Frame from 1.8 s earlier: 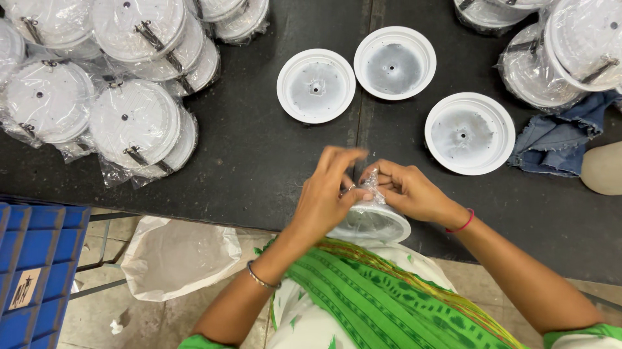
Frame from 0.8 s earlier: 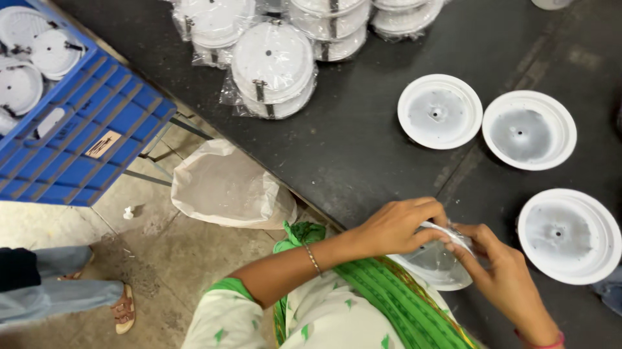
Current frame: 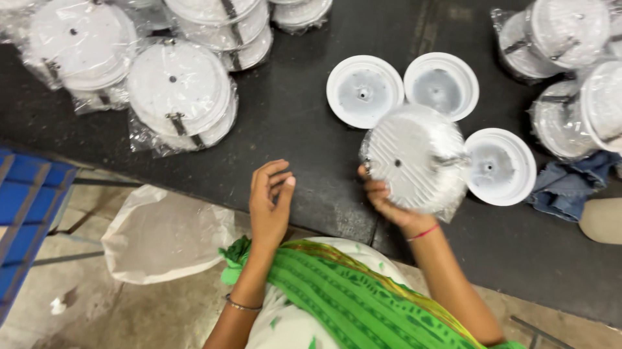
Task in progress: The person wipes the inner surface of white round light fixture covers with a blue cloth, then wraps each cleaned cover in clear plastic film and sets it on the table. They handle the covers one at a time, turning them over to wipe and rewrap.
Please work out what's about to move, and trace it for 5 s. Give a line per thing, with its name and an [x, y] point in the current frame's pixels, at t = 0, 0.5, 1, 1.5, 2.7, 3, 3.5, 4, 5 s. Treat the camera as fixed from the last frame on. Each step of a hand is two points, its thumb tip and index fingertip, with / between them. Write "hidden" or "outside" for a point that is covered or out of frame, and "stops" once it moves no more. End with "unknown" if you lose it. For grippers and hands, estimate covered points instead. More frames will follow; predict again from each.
white round cover in clear plastic: [412, 160] [402, 183] [407, 204] [391, 196] [348, 137] [317, 124] [291, 132] [290, 82] [380, 108]
white round cover with metal clips: [364, 91] [364, 91] [364, 91] [364, 91] [364, 91] [364, 91] [361, 89] [398, 170] [421, 183]
left hand: [290, 179]/[285, 165] [280, 177]/[280, 166] [297, 179]/[299, 172] [287, 180]/[289, 174] [254, 161]/[258, 155] [257, 152]/[257, 142] [269, 142]/[263, 133] [282, 102]/[259, 83] [517, 251]/[518, 243]
right hand: [402, 160]/[372, 162] [376, 174]/[346, 178] [402, 187]/[354, 193] [383, 185]/[361, 182] [381, 138]/[381, 131] [349, 119]/[351, 110] [353, 131]/[356, 118] [405, 214]/[398, 205] outside

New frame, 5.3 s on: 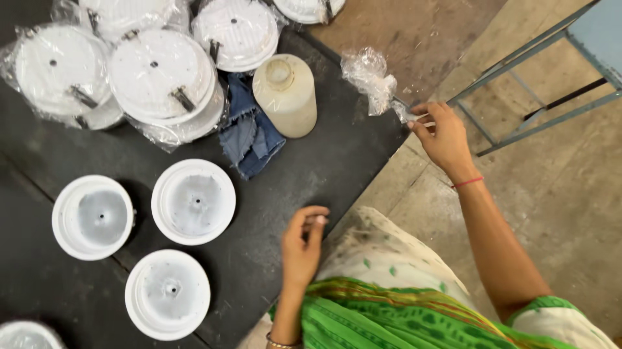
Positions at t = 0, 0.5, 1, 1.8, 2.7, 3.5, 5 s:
clear plastic bag: [368, 78] [364, 80] [393, 21] [375, 58] outside [298, 348] outside
left hand: [320, 217]/[323, 210] [387, 144]/[353, 107] [398, 89]/[369, 66] [359, 96]/[349, 102] outside [362, 311]/[347, 305] outside
right hand: [411, 122]/[416, 110] [372, 74]/[373, 64] outside outside/[390, 5] [385, 321]/[363, 329] outside [195, 319]/[172, 316]

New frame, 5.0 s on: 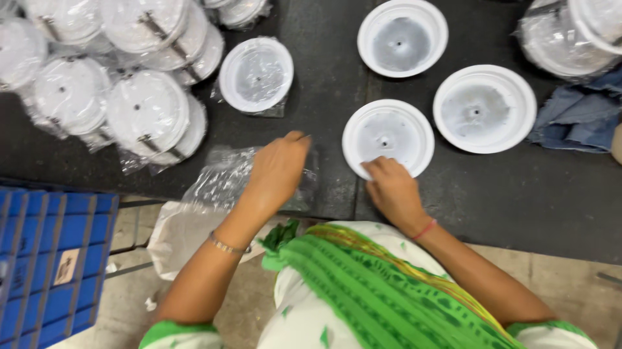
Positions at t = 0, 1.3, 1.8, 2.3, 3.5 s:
white round cover with metal clips: [388, 141] [422, 178] [420, 185] [414, 181] [370, 159]
clear plastic bag: [238, 179] [331, 191] [343, 170] [357, 181] [383, 146]
left hand: [294, 158]/[303, 141] [423, 210]/[431, 161] [433, 204]/[452, 158] [453, 196]/[472, 152] [370, 211]/[365, 178]
right hand: [369, 180]/[364, 160] [467, 165]/[443, 159] [467, 173]/[447, 169] [462, 172]/[446, 165] [415, 143]/[406, 134]

